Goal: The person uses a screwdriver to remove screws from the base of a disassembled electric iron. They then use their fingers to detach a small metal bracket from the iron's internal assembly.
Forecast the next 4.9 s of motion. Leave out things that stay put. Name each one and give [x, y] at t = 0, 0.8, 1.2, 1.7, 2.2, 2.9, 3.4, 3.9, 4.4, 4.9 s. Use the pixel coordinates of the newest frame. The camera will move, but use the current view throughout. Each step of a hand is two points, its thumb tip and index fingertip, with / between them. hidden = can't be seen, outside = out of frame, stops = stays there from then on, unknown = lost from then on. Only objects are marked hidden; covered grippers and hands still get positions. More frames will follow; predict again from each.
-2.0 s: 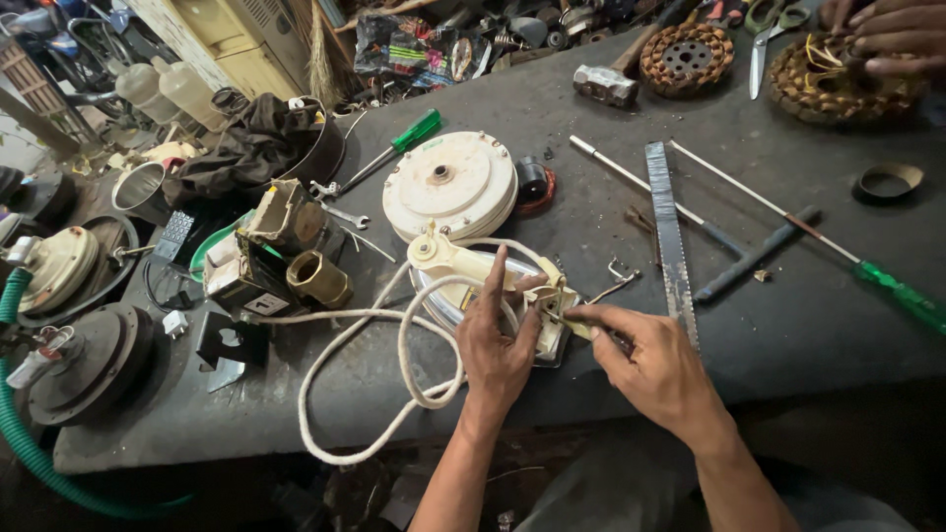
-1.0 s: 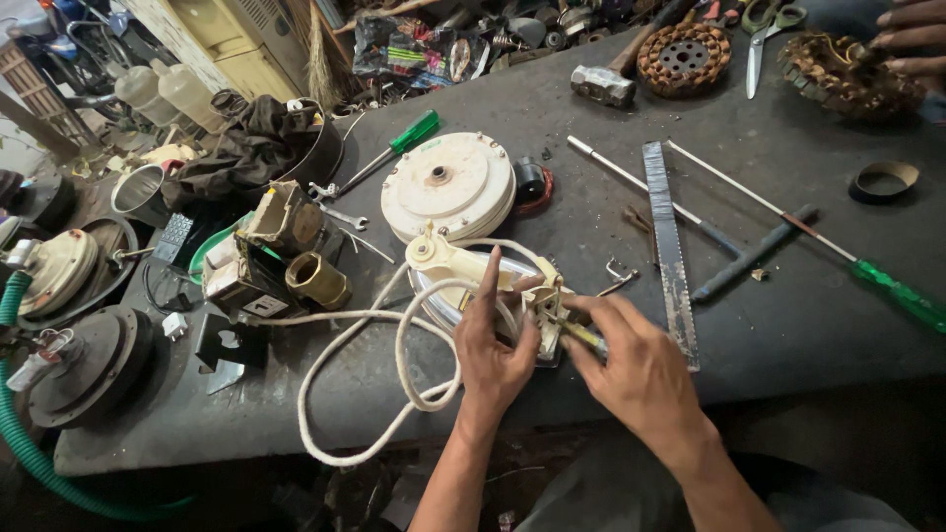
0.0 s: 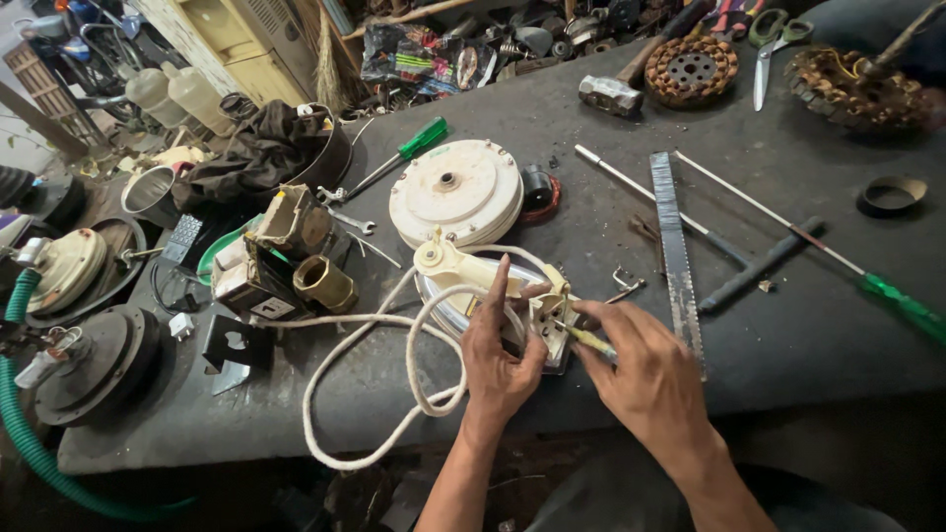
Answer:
small yellow screwdriver with red cap: [591, 341] [608, 335] [568, 322] [562, 320] [567, 318] [572, 338] [568, 342] [616, 347] [608, 344] [599, 342]
left hand: [530, 335]/[503, 253] [530, 332]/[502, 253] [529, 335]/[501, 252] [530, 333]/[500, 254] [529, 335]/[500, 254] [540, 317]/[496, 253] stops
right hand: [577, 346]/[584, 302] [601, 343]/[603, 316] [558, 332]/[558, 300] [557, 333]/[553, 303] [562, 328]/[559, 298] [562, 338]/[560, 310] [561, 343]/[554, 316] [597, 353]/[596, 328] [592, 342]/[590, 321] [580, 340]/[578, 316]

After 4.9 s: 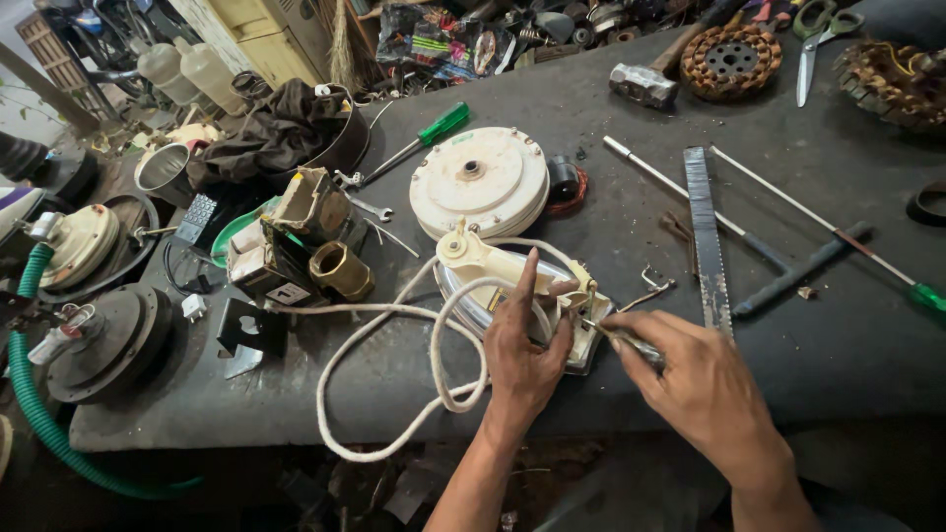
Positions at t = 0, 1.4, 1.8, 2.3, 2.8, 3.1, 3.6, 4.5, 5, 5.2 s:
small yellow screwdriver with red cap: [633, 344] [628, 345] [624, 344] [623, 326] [621, 309] [619, 300] [616, 284] [620, 288] [662, 276] [653, 279]
right hand: [612, 342]/[610, 316] [608, 352]/[613, 320] [607, 354]/[611, 323] [614, 339]/[598, 308] [585, 338]/[583, 299] [579, 331]/[579, 300] [594, 311]/[597, 288] [606, 327]/[614, 302] [650, 304]/[654, 283] [624, 317]/[628, 283]

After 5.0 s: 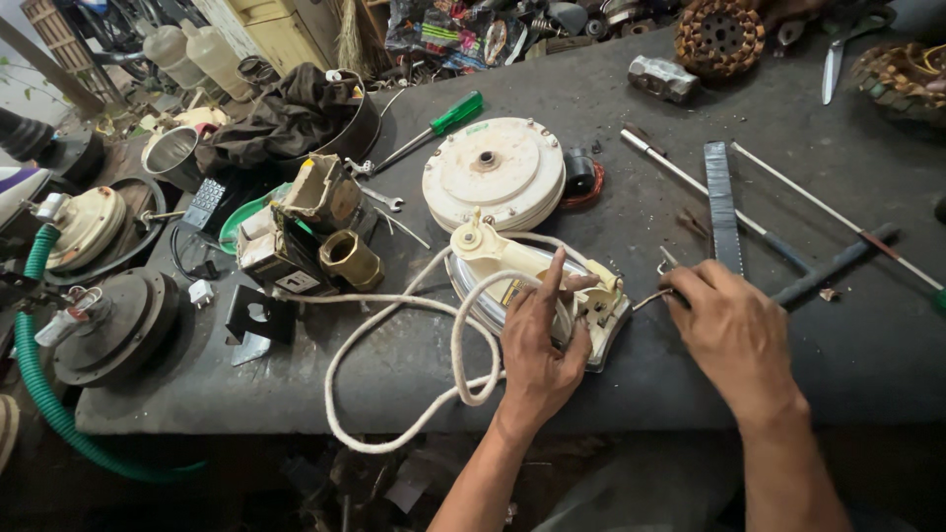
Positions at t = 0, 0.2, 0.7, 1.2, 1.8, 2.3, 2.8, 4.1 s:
small yellow screwdriver with red cap: [680, 272] [671, 275] [646, 283] [644, 291] [643, 304] [660, 298] [704, 305] [664, 316]
left hand: [579, 321]/[556, 246] [577, 322]/[555, 244] [603, 334]/[560, 248] [600, 334]/[565, 249] [608, 341]/[561, 248] [617, 331]/[547, 252] [612, 328]/[533, 257] [613, 332]/[540, 259]
right hand: [666, 300]/[671, 279] [640, 313]/[646, 278] [631, 311]/[630, 292] [602, 307]/[627, 273] [607, 326]/[609, 291] [637, 342]/[627, 316] [706, 320]/[690, 273] [640, 331]/[667, 299]

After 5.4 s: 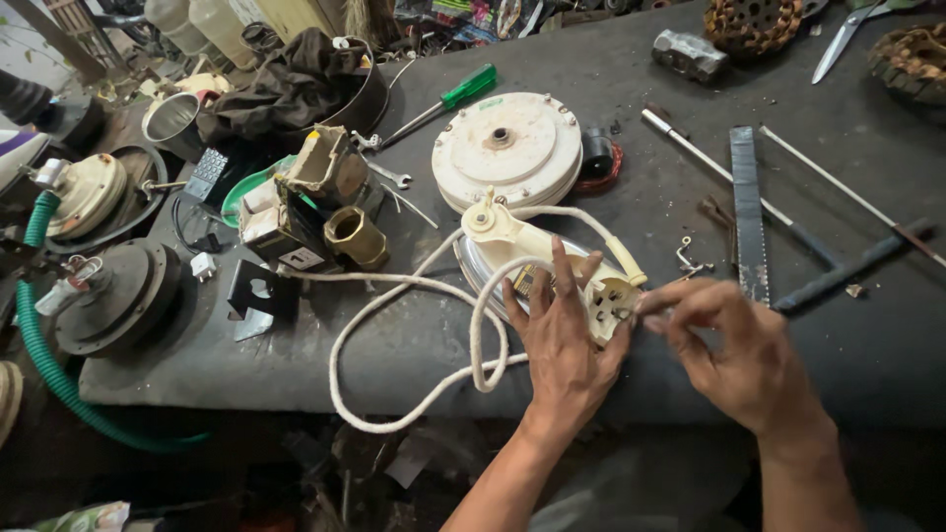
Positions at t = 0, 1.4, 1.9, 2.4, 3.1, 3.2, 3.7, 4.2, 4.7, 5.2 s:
small yellow screwdriver with red cap: [661, 312] [624, 292] [645, 287] [657, 293] [672, 301] [671, 305] [673, 305] [664, 315] [674, 330] [670, 312]
right hand: [658, 320]/[685, 308] [714, 292]/[678, 307] [692, 271]/[688, 261] [634, 312]/[655, 262] [644, 310]/[671, 272] [644, 314]/[672, 279] [699, 288]/[679, 266] [725, 299]/[715, 264] [648, 331]/[674, 319] [651, 323]/[668, 279]

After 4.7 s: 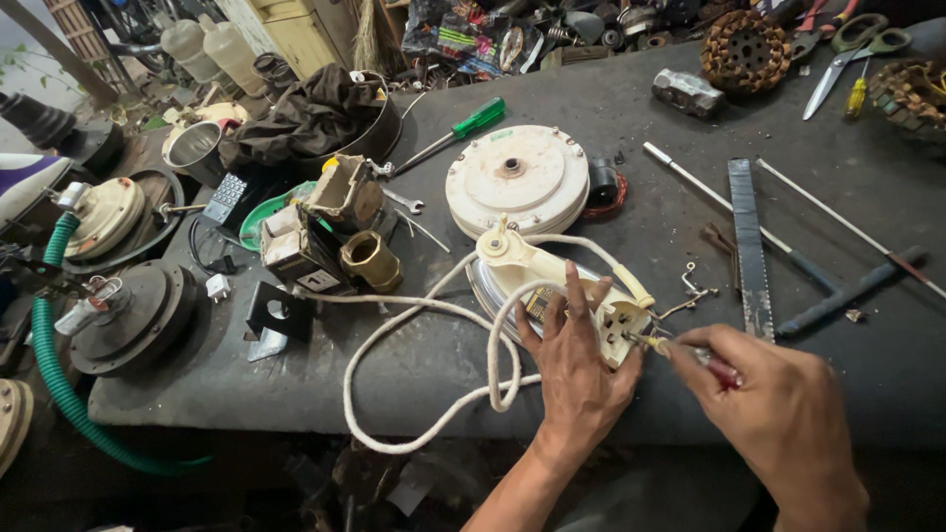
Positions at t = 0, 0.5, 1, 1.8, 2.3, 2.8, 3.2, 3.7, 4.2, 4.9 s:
small yellow screwdriver with red cap: [690, 356] [687, 338] [678, 346] [692, 342] [715, 335] [750, 295] [774, 303] stops
right hand: [664, 357]/[688, 344] [668, 349]/[683, 306] [659, 363]/[664, 327] [692, 365]/[692, 319] [712, 357]/[723, 316] [758, 310]/[768, 285] [664, 364]/[647, 335] [662, 338]/[654, 312] [690, 327]/[685, 303] [683, 331]/[682, 307]

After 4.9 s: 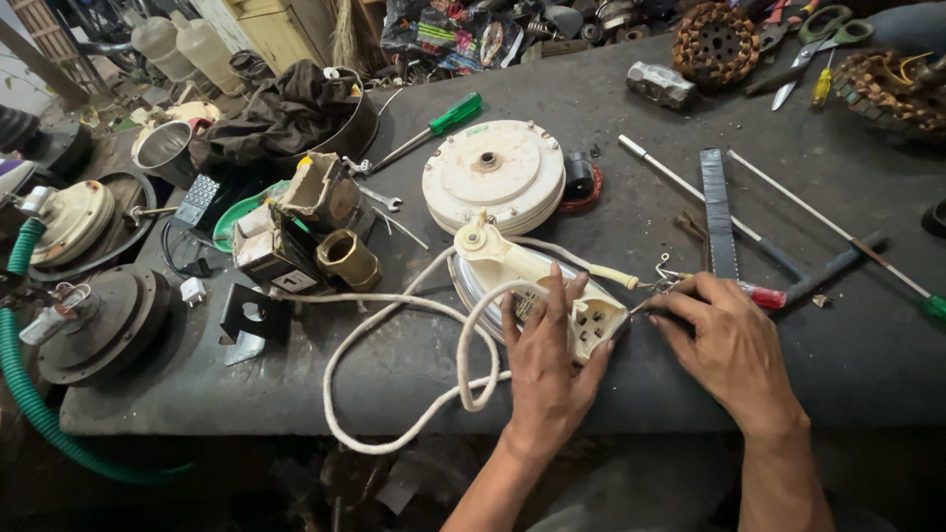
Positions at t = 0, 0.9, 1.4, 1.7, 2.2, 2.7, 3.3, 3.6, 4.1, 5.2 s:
small yellow screwdriver with red cap: [742, 293] [742, 293] [742, 293] [742, 293] [742, 293] [742, 293] [707, 286] [691, 281] [701, 273] [711, 271]
white power cord: [420, 350] [419, 354] [420, 352] [413, 356] [401, 349] [389, 325] stops
left hand: [606, 344]/[550, 265] [606, 354]/[551, 280] [599, 355]/[539, 282] [560, 342]/[489, 290] [453, 316]/[418, 270] [476, 284]/[429, 217] [504, 263]/[478, 186] [502, 263]/[473, 183] [506, 250]/[458, 171] [518, 267]/[464, 170]
right hand: [656, 321]/[655, 298] [661, 323]/[660, 303] [667, 317]/[665, 295] [668, 315]/[669, 294] [676, 310]/[680, 295] [678, 307]/[676, 290] [697, 300]/[684, 282] [690, 302]/[674, 284] [702, 288]/[694, 265] [591, 365]/[610, 288]

